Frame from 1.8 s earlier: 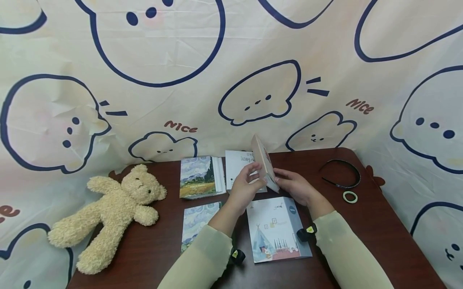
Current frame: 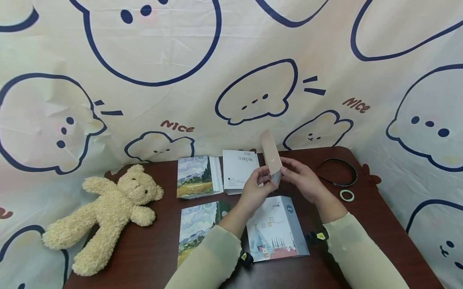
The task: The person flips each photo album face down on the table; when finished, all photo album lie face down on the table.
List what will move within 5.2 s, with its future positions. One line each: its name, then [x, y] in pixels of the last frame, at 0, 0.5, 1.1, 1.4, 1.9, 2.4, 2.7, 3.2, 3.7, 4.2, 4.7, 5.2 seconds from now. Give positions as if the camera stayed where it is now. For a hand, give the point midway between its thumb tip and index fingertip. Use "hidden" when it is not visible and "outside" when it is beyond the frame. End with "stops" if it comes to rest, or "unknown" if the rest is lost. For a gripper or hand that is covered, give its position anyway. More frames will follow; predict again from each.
beige photo album with red characters: [271, 159] [276, 158] [281, 159] [283, 160] [285, 162] [286, 164] [286, 165] [287, 167] stops
left hand: [268, 175] [273, 180] [277, 185] [278, 186] [279, 188] [279, 188] [279, 188] [278, 188] [278, 189] [278, 188] [271, 184] [259, 180]
right hand: [275, 163] [281, 162] [289, 163] [292, 163] [298, 166] [301, 167] [303, 170] [304, 174] [306, 177] [307, 178] [302, 176] [290, 173]

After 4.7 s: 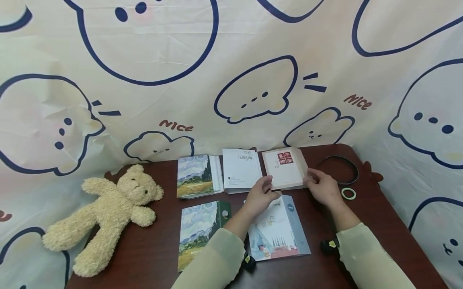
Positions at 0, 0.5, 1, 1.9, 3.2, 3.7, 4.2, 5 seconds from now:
left hand: [272, 184] [260, 180] [247, 175] [227, 173] [224, 179] [225, 179] [223, 181] [219, 177]
right hand: [303, 174] [290, 171] [276, 168] [252, 169] [245, 178] [244, 180] [244, 179] [240, 178]

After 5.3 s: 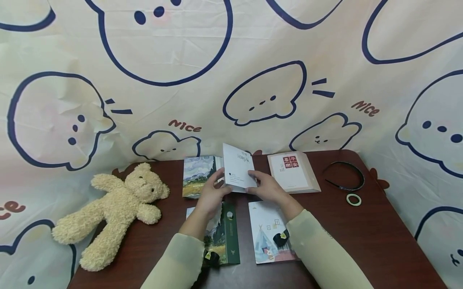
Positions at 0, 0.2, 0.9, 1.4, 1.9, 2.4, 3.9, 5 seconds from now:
white photo album: [239, 168] [237, 167] [230, 166] [226, 166] [223, 165] [226, 164] [242, 164] [248, 170]
left hand: [223, 177] [222, 176] [218, 173] [218, 173] [221, 172] [220, 172] [238, 184] [243, 189]
right hand: [243, 180] [241, 180] [234, 181] [230, 181] [228, 182] [229, 177] [250, 171] [263, 176]

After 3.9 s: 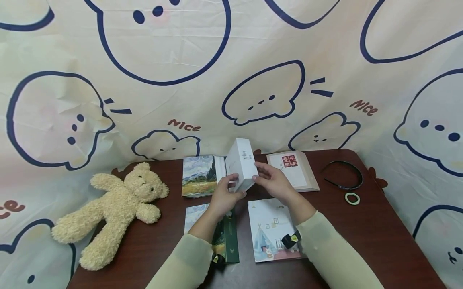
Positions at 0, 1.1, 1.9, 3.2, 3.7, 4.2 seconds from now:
white photo album: [241, 164] [247, 169] [248, 171] stops
left hand: [237, 183] [242, 188] [245, 189] [231, 185] [213, 184] [193, 184]
right hand: [249, 170] [261, 175] [263, 180] [254, 175] [239, 176] [225, 181]

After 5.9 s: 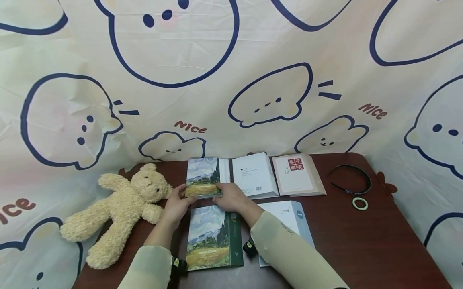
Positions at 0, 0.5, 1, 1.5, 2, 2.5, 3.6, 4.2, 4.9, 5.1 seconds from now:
landscape painting photo album: [206, 177] [202, 178] [198, 177] [195, 175] [193, 174] [191, 173] [191, 170] [195, 170] [207, 169] [207, 170]
left hand: [185, 190] [181, 189] [177, 187] [173, 184] [174, 180] [174, 178] [181, 178] [187, 180] [197, 186] [198, 188]
right hand: [208, 191] [205, 192] [202, 193] [199, 194] [196, 194] [192, 195] [189, 187] [195, 174] [208, 169] [211, 169]

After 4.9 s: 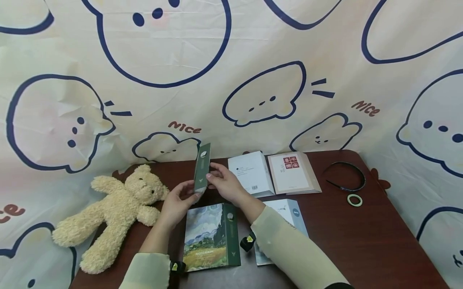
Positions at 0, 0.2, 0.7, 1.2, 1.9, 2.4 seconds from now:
landscape painting photo album: [202, 169] [203, 171] [205, 174] [205, 177] stops
right hand: [203, 169] [206, 169] [212, 173] [217, 177] [217, 181] [219, 182]

